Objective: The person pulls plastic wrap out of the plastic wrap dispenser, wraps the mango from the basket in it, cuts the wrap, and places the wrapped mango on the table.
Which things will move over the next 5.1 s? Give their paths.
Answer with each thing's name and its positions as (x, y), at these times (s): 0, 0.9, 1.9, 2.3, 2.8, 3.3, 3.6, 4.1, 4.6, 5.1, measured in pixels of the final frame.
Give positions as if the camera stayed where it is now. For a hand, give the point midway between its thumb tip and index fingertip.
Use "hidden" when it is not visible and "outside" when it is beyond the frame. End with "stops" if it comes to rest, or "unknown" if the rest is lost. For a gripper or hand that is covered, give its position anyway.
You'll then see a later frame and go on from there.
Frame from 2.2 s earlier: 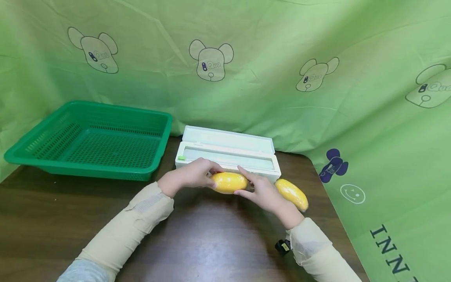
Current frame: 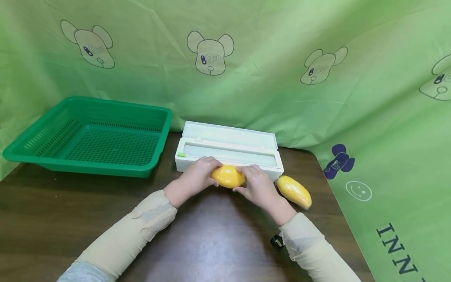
yellow mango: (228, 176) (226, 182) (227, 184) (227, 180) (225, 178) (223, 181) (223, 183) (223, 185) (223, 182) (226, 183)
sheet of clear plastic wrap: (229, 169) (226, 172) (227, 176) (227, 173) (224, 170) (222, 172) (222, 174) (221, 176) (222, 175) (225, 175)

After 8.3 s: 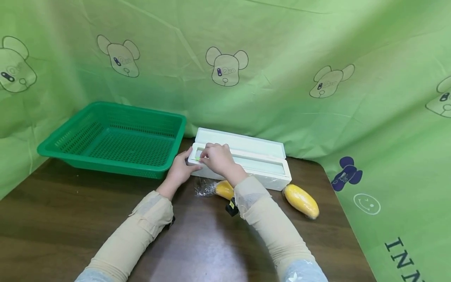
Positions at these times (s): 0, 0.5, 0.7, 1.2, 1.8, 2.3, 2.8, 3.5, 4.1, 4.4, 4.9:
sheet of clear plastic wrap: (209, 187) (209, 187) (209, 187) (209, 187) (209, 187) (209, 187) (209, 187) (209, 187) (232, 185) stops
green slide cutter of the wrap dispenser: (197, 160) (207, 162) (220, 164) (238, 166) (239, 166) (263, 170) (284, 173) (286, 174) stops
left hand: (199, 156) (199, 156) (199, 156) (199, 156) (202, 157) (202, 157) (202, 157) (206, 161) (217, 177) (231, 177) (220, 185)
right hand: (203, 160) (212, 162) (225, 164) (244, 167) (245, 167) (270, 172) (292, 174) (264, 181) (244, 192) stops

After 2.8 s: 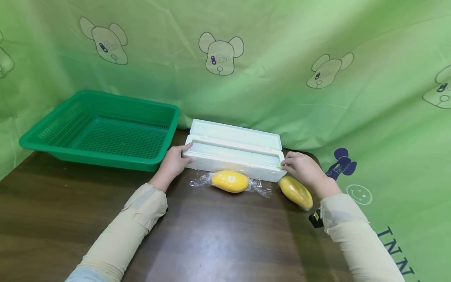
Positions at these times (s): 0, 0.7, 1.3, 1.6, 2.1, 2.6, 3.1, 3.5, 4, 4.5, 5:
yellow mango: (230, 182) (230, 182) (229, 182) (229, 184) (229, 183) (230, 182) (232, 183) (233, 184) (233, 186) (231, 185) (237, 175)
sheet of clear plastic wrap: (230, 180) (230, 180) (227, 179) (227, 179) (226, 179) (227, 179) (230, 181) (231, 183) (232, 185) (231, 184) (237, 174)
left hand: (196, 150) (200, 154) (212, 171) (226, 171) (215, 179) (218, 185) (223, 182) (226, 182) (225, 183) (226, 184) (234, 173)
right hand: (288, 167) (259, 175) (240, 185) (240, 186) (238, 186) (238, 181) (249, 177) (254, 178) (255, 191) (251, 182) (255, 160)

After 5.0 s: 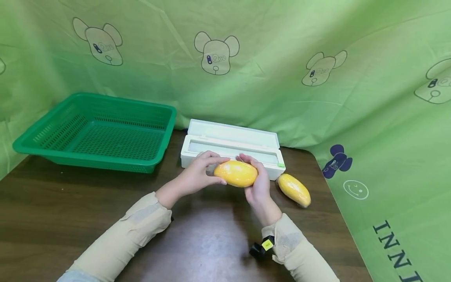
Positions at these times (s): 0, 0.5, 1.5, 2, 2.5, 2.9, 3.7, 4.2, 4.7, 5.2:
yellow mango: (235, 173) (228, 169) (223, 177) (221, 186) (221, 188) (222, 191) (223, 188) (221, 191) stops
sheet of clear plastic wrap: (235, 173) (228, 169) (223, 177) (221, 186) (221, 188) (222, 191) (223, 188) (221, 191) stops
left hand: (232, 172) (226, 150) (226, 160) (224, 170) (229, 179) (226, 182) (227, 172) (224, 183) stops
right hand: (252, 158) (246, 157) (235, 157) (234, 165) (230, 170) (237, 178) (242, 178) (241, 182) (241, 181) (233, 174)

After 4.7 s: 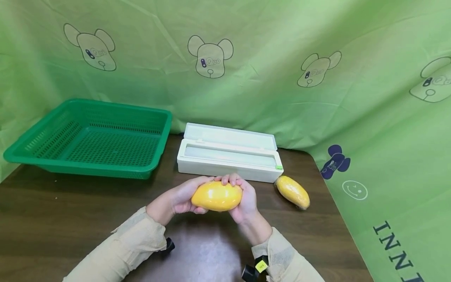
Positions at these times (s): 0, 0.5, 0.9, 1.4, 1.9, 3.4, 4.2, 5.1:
right hand: (238, 185) (230, 177) (233, 180) (230, 188) (229, 190) (231, 187) (231, 190) (228, 194)

